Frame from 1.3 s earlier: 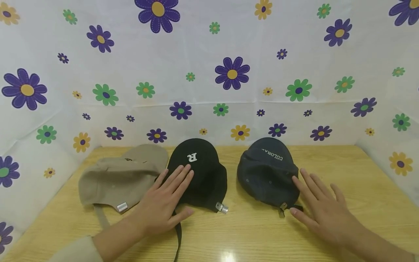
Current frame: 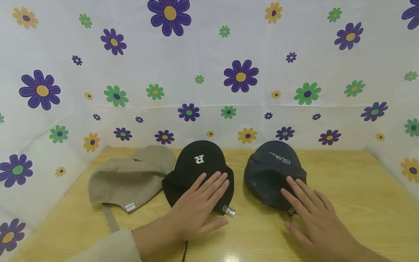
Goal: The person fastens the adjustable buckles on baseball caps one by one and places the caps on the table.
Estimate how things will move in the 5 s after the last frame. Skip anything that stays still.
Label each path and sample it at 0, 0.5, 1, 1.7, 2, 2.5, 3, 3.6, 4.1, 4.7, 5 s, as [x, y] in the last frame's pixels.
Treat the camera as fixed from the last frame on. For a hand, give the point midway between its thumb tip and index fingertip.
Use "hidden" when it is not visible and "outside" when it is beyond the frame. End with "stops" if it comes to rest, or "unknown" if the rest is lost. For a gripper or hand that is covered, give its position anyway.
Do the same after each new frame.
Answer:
black cap with white R: [198, 175] [198, 175] [198, 175] [197, 175] [195, 175] [184, 176] [178, 176] stops
beige cap: [128, 179] [128, 179] [128, 179] [128, 179] [127, 179] [117, 178] [109, 179] stops
left hand: [220, 198] [229, 201] [230, 202] [226, 206] [222, 205] [209, 206] [207, 202] [250, 221] [266, 223] [270, 222] [266, 223]
right hand: [271, 204] [267, 206] [267, 207] [266, 209] [268, 208] [271, 207] [272, 209] [282, 210] [279, 207] [277, 214] [274, 213]

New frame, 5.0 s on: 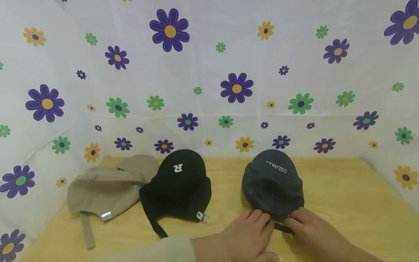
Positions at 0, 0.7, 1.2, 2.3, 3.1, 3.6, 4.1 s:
navy cap with COLORADO lettering: [273, 184] [273, 186] [274, 185] [261, 185] stops
left hand: [264, 230] [251, 239] [253, 242] [242, 220] [241, 215] stops
right hand: [272, 220] [269, 216] [276, 208] [255, 213] stops

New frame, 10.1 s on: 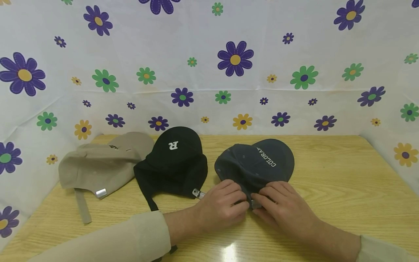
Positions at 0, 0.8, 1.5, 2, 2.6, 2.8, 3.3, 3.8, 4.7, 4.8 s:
right hand: [244, 199] [250, 197] [250, 199] [246, 204] [247, 204] [248, 204] [250, 204] [245, 203] stops

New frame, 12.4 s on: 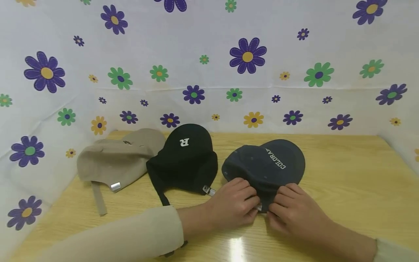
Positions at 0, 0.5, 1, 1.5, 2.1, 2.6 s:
left hand: [244, 198] [246, 198] [246, 198] [248, 197] [250, 197] [252, 198]
right hand: [256, 206] [257, 205] [260, 204] [265, 205] [256, 202] [254, 204]

